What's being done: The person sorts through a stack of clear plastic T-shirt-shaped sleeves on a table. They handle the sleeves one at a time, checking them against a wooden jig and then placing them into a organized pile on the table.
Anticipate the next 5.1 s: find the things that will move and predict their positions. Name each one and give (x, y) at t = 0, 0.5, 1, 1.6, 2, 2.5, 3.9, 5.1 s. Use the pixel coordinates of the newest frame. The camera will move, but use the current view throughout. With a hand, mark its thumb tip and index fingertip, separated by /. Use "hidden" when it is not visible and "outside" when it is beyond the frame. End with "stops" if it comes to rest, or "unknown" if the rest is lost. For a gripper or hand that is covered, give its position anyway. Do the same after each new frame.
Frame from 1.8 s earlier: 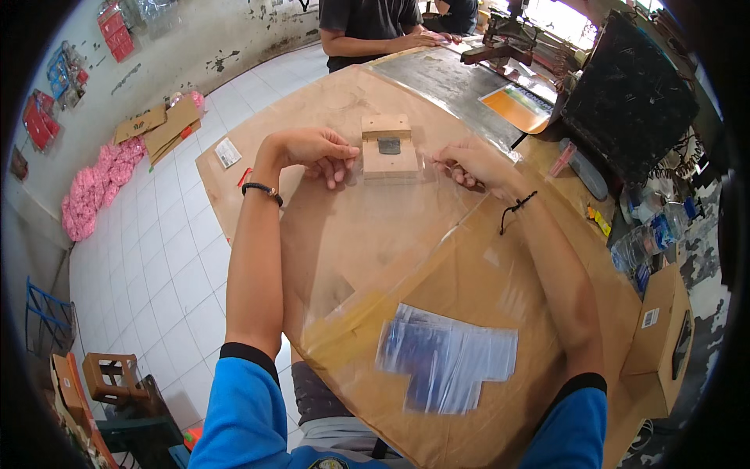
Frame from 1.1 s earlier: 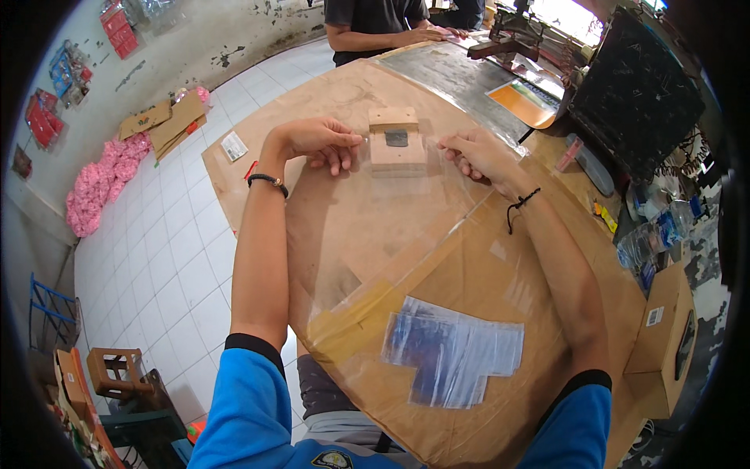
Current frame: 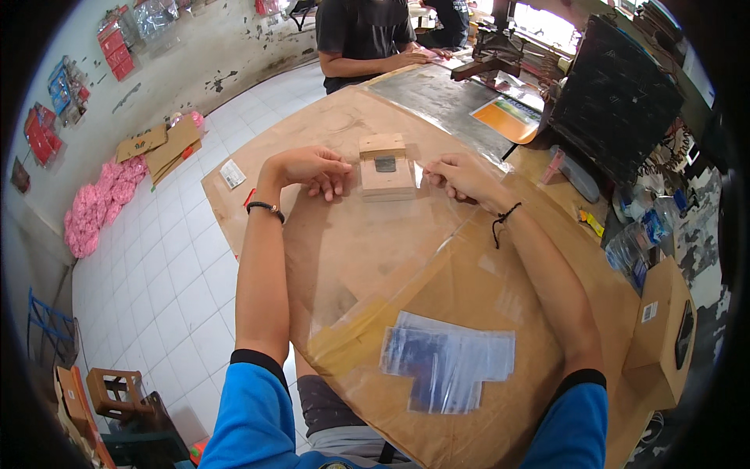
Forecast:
stack of clear T-shaped plastic sleeves: (446, 360) (446, 360) (446, 360) (446, 360) (446, 360) (449, 365) (499, 312) (497, 321)
left hand: (349, 169)/(344, 182) (344, 147)/(343, 147) (427, 152)/(431, 144) (500, 273)/(504, 250) (498, 267)/(489, 269) (490, 274)/(493, 247) (464, 282)/(506, 255) (467, 310)/(509, 273)
right hand: (428, 165)/(433, 181) (552, 111)/(545, 104) (533, 299)/(550, 266) (531, 303)/(550, 263) (536, 309)/(565, 266) (487, 402)/(485, 347) (536, 338)/(543, 286) (487, 375)/(492, 351)

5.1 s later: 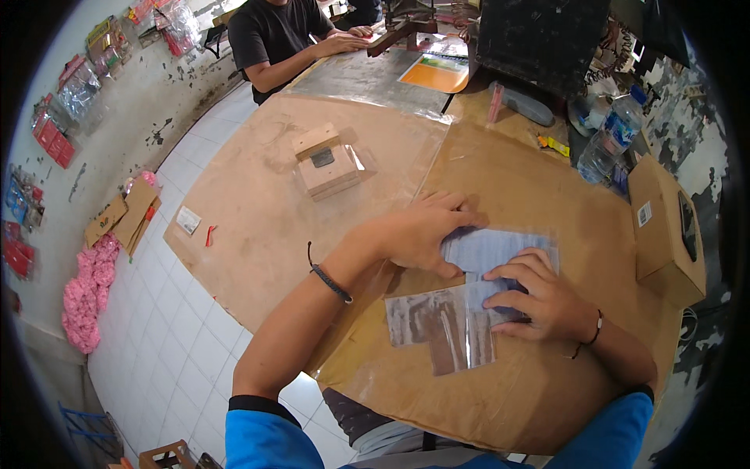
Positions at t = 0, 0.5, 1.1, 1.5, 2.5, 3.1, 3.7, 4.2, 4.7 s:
stack of clear T-shaped plastic sleeves: (486, 276) (489, 270) (494, 259) (492, 262) (496, 254) (496, 255) (510, 272) (504, 274) (502, 269)
left hand: (452, 274)/(482, 223) (444, 263)/(477, 216) (447, 274)/(476, 218) (452, 273)/(479, 220) (455, 272)/(472, 220) (455, 272)/(471, 219) (492, 273)/(505, 201) (464, 292)/(490, 224) (460, 279)/(479, 226)
right hand: (496, 332)/(492, 307) (533, 297)/(532, 265) (536, 284)/(535, 241) (537, 286)/(533, 240) (544, 275)/(550, 227) (576, 244)/(582, 231) (564, 225)/(559, 210) (524, 301)/(532, 236) (531, 293)/(534, 244)

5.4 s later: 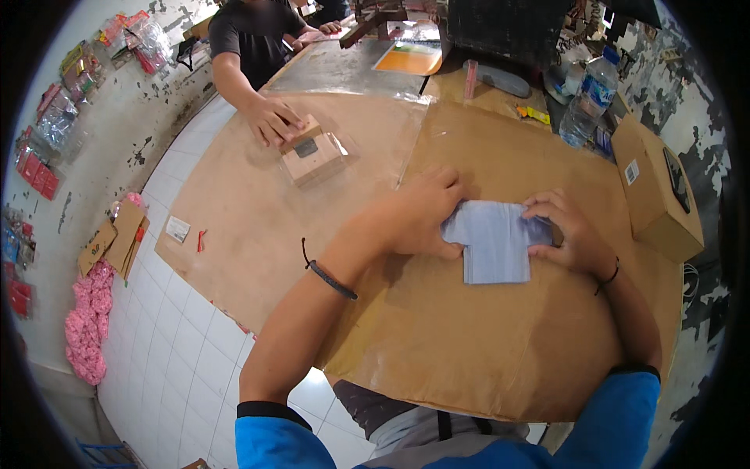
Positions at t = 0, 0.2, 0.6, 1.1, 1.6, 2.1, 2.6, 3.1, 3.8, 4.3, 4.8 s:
stack of clear T-shaped plastic sleeves: (496, 237) (499, 232) (496, 230) (498, 231) (497, 234) (496, 233) (499, 231) stops
left hand: (455, 251)/(462, 199) (459, 248)/(466, 193) (447, 246)/(454, 192) (451, 246)/(455, 195) (452, 250)/(454, 198) (446, 244)/(451, 192) (445, 237)/(447, 184) (452, 239)/(454, 190) (454, 234)/(458, 187) (463, 227)/(469, 177) (461, 226)/(460, 189)
right hand: (529, 257)/(528, 218) (532, 253)/(534, 217) (526, 250)/(528, 199) (527, 252)/(528, 209) (532, 243)/(531, 203) (525, 255)/(525, 200) (532, 244)/(535, 190) (530, 248)/(532, 196) (534, 239)/(537, 184) (551, 233)/(550, 183) (548, 233)/(547, 189)

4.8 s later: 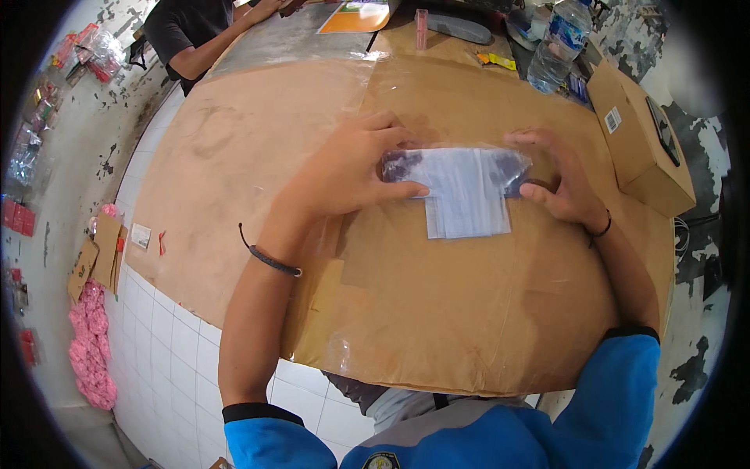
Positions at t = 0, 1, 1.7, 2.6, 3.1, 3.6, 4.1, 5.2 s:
left hand: (417, 188)/(413, 147) (410, 149)/(414, 147) (438, 179)/(436, 164) (448, 191)/(449, 165) (427, 154)/(421, 134) (397, 156)/(393, 137) (392, 160)/(388, 145) (397, 184)/(400, 155)
right hand: (521, 187)/(516, 138) (516, 168)/(511, 171) (501, 189)/(492, 158) (492, 193)/(487, 172) (499, 169)/(494, 167) (502, 167)/(505, 164) (502, 167)/(503, 163) (506, 182)/(501, 142)

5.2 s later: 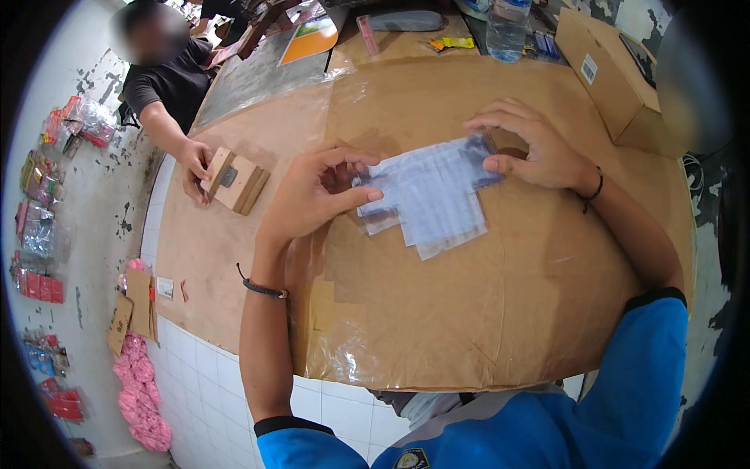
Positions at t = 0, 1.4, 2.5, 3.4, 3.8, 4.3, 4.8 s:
single clear plastic sleeve: hidden (253, 206) (248, 194) (245, 191) stops
left hand: (373, 197)/(372, 167) (233, 214)/(241, 231) (235, 222)/(234, 230) (223, 206)/(231, 224) (224, 207)/(232, 222) (225, 209)/(232, 223) (224, 203)/(228, 216)
right hand: (484, 168)/(471, 128) (270, 152)/(297, 155) (261, 138)/(282, 143) (257, 137)/(277, 141) (260, 136)/(279, 140) (260, 137)/(277, 143) (255, 130)/(263, 131)

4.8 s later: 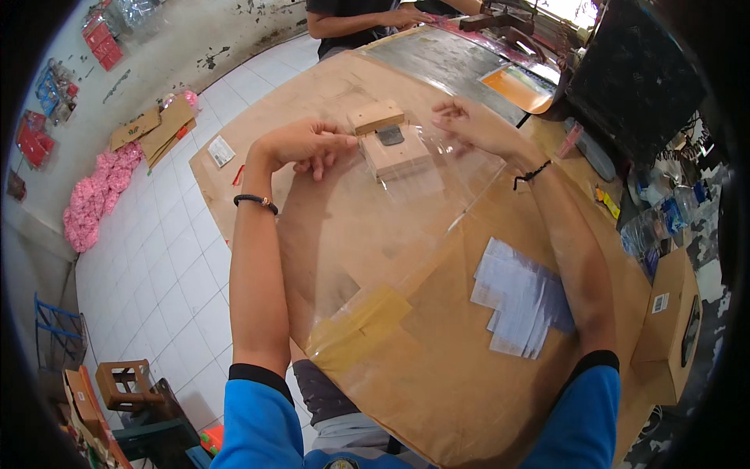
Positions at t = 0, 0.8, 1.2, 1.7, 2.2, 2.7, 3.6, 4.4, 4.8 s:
stack of clear T-shaped plastic sleeves: (520, 295) (520, 295) (516, 289) (523, 274) (534, 271) (529, 277) (539, 286) (536, 300) (534, 299)
single clear plastic sleeve: (403, 159) (420, 156) stops
left hand: (355, 143)/(343, 155) (334, 83)/(324, 90) (459, 286)/(512, 221) (487, 270)/(516, 227) (494, 269)/(514, 212) (492, 283)/(515, 240) (513, 287)/(538, 241) (518, 342)/(564, 269) (522, 338)/(551, 277)

